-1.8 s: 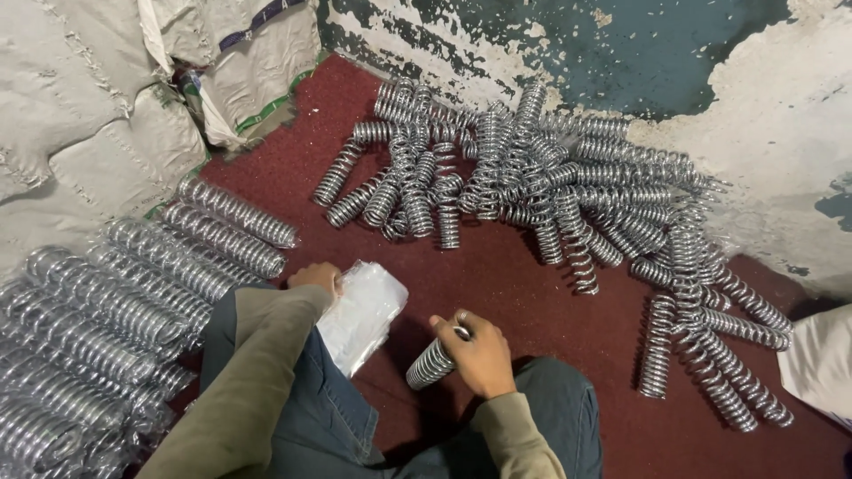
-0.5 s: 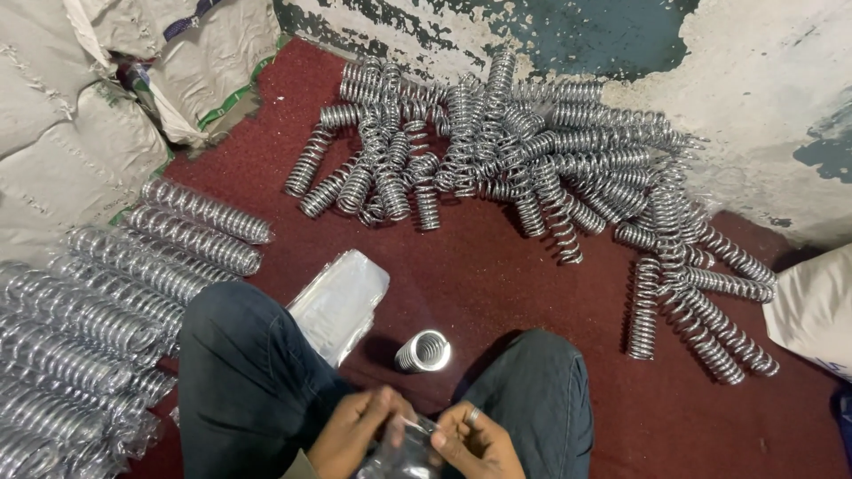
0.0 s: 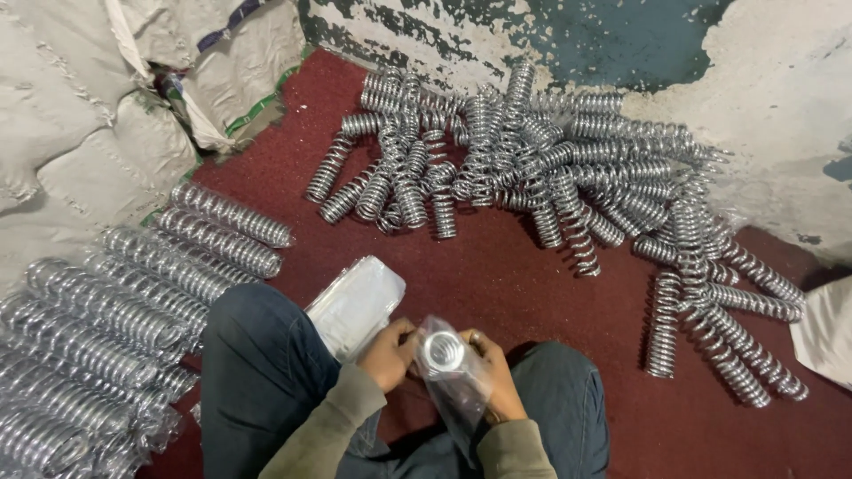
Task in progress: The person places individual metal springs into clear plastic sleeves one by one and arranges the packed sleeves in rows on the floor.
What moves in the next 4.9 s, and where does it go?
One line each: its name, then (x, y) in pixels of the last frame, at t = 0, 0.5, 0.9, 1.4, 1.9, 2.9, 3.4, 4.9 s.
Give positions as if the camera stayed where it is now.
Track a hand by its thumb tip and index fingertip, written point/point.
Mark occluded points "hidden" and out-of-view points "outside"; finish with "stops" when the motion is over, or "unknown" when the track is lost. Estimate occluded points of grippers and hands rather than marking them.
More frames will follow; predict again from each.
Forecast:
metal coil spring: (441, 354) (444, 361) (442, 338) (429, 396) (449, 437) (203, 237) stops
clear plastic sleeve: (453, 377) (441, 359) (447, 331) (430, 399) (449, 438) (203, 237) stops
metal coil spring: (663, 323) (663, 323) (663, 323) (663, 323) (663, 323) (666, 305) (626, 302) (466, 341)
clear plastic sleeve: hidden hidden hidden hidden hidden hidden (359, 306) (453, 426)
left hand: (417, 340)/(420, 345) (412, 357)/(417, 343) (433, 381)/(425, 340) (447, 395)/(447, 364) (476, 461)/(467, 422) (316, 281)/(302, 265) (347, 299)/(333, 278) (452, 400)/(456, 402)
right hand: (452, 346)/(452, 346) (447, 366)/(451, 350) (428, 396)/(434, 368) (434, 390)/(427, 386) (469, 430)/(451, 385) (631, 331)/(667, 324) (621, 309)/(616, 304) (487, 399)/(486, 403)

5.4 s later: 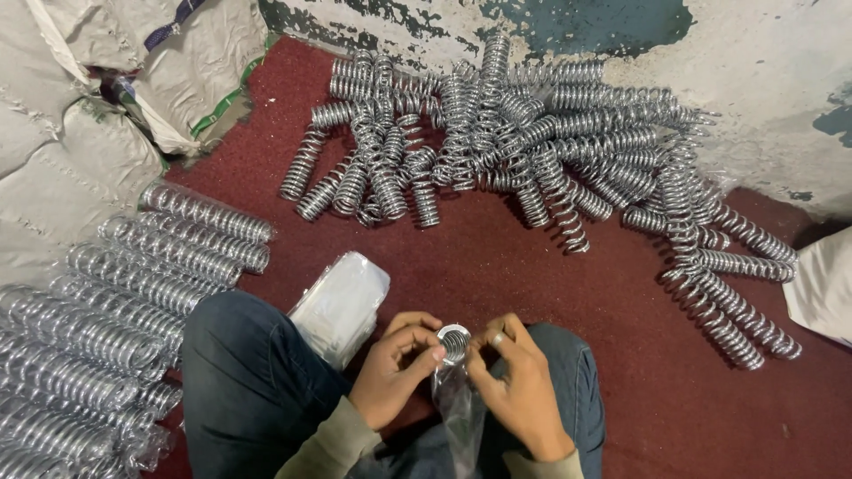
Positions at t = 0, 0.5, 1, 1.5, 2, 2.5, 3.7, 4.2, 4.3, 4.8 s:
metal coil spring: (451, 346) (451, 346) (445, 348) (426, 312) (395, 422) (413, 446) (110, 291) stops
clear plastic sleeve: (458, 406) (436, 359) (442, 352) (435, 301) (417, 410) (423, 439) (110, 291) stops
metal coil spring: (381, 172) (381, 172) (381, 172) (381, 172) (381, 172) (381, 172) (375, 171) (425, 294) (420, 295) (418, 332)
left hand: (439, 347)/(440, 355) (416, 336)/(417, 335) (412, 350)/(412, 335) (431, 363)/(418, 339) (424, 401)/(427, 373) (455, 451)/(455, 421) (287, 294)/(284, 293) (329, 298)/(313, 283) (340, 301)/(318, 280) (305, 272)/(301, 272)
right hand: (472, 348)/(475, 354) (449, 342)/(447, 330) (443, 346)/(443, 336) (418, 384)/(433, 340) (399, 414)/(395, 413) (441, 443)/(411, 387) (375, 207)/(400, 180) (426, 338)/(455, 301) (417, 337)/(437, 310) (388, 347)/(403, 315)

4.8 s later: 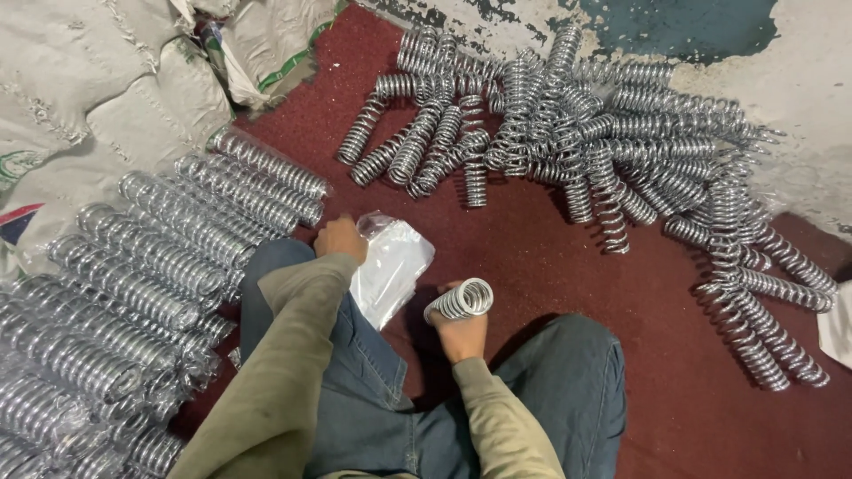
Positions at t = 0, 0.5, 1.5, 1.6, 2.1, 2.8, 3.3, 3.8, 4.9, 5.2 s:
metal coil spring: (459, 302) (467, 289) (467, 289) (467, 289) (467, 289) (459, 304) (466, 292) (452, 353) (220, 190) (234, 194)
clear plastic sleeve: (386, 259) (443, 329) (468, 403) (471, 408) (459, 371) (474, 294) (474, 289) (451, 359) (219, 190) (234, 194)
left hand: (353, 233)/(348, 233) (394, 306)/(419, 302) (453, 349)/(461, 358) (450, 358)/(468, 379) (462, 284)/(467, 292) (421, 295)/(419, 300) (449, 330)/(439, 299) (465, 354)/(473, 324) (307, 218)/(286, 212) (322, 231)/(315, 230)
right hand: (428, 313)/(445, 286) (491, 287)/(480, 290) (499, 356)/(497, 361) (505, 355)/(506, 367) (497, 287)/(491, 290) (446, 302)/(455, 284) (443, 350)/(458, 311) (456, 345)/(446, 339) (469, 287)/(470, 278) (462, 196)/(489, 183)

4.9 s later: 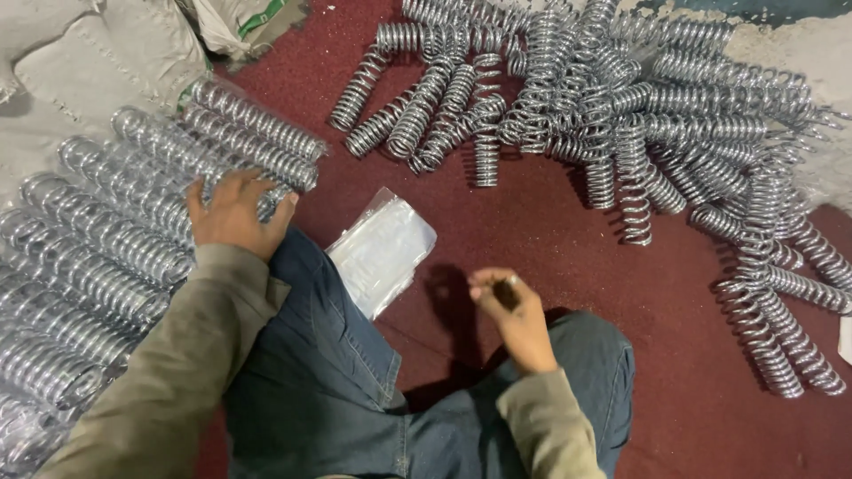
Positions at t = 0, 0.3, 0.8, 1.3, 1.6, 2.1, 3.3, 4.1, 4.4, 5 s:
metal coil spring: (193, 160) (211, 164) (211, 164) (211, 164) (211, 164) (211, 164) hidden hidden hidden hidden
clear plastic sleeve: (193, 160) (211, 164) (211, 164) (211, 164) (211, 164) (211, 164) hidden hidden hidden hidden
metal coil spring: (486, 146) (484, 143) (478, 223) stops
spring packed in plastic sleeve: (260, 120) (260, 120) (260, 120) (260, 120) (260, 120) (260, 120) (260, 120) (219, 118) (194, 170) (141, 268)
spring packed in plastic sleeve: (250, 148) (250, 148) (250, 148) (250, 148) (250, 148) (250, 148) (250, 148) (213, 148) (183, 208) (132, 308)
bunch of sleeved springs: (90, 250) (90, 250) (90, 250) (58, 261) (64, 253) (93, 259) outside hidden hidden hidden
left hand: (293, 198)/(270, 189) (312, 211)/(304, 209) (201, 154)/(186, 136) (40, 205)/(11, 180) (41, 211)/(20, 194) (58, 188)/(58, 193) outside (278, 156)/(274, 149) (249, 222)/(246, 202) (198, 305)/(198, 281)
right hand: (473, 285)/(476, 274) (471, 175)/(502, 160) (448, 269)/(484, 243) (151, 301)/(214, 277) (160, 275)/(233, 256) (179, 239)/(242, 237) (77, 402)/(151, 364) (220, 257)/(222, 244) (236, 248)/(239, 227) (261, 246)/(265, 246)

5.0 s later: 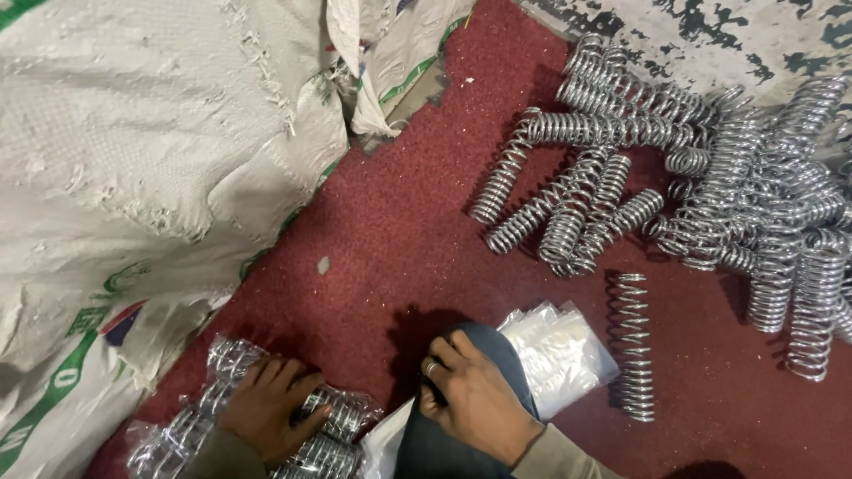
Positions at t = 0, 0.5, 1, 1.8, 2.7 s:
metal coil spring: (634, 346) (637, 344) (676, 439) outside outside
clear plastic sleeve: hidden hidden (537, 358) outside outside
spring packed in plastic sleeve: (293, 387) (298, 399) (316, 445) stops
spring packed in plastic sleeve: (280, 428) (283, 443) outside stops
left hand: (331, 413)/(326, 378) (355, 399)/(352, 347) (542, 352)/(515, 309) outside outside
right hand: (430, 386)/(434, 385) (611, 387)/(660, 350) (645, 454)/(656, 432) outside outside

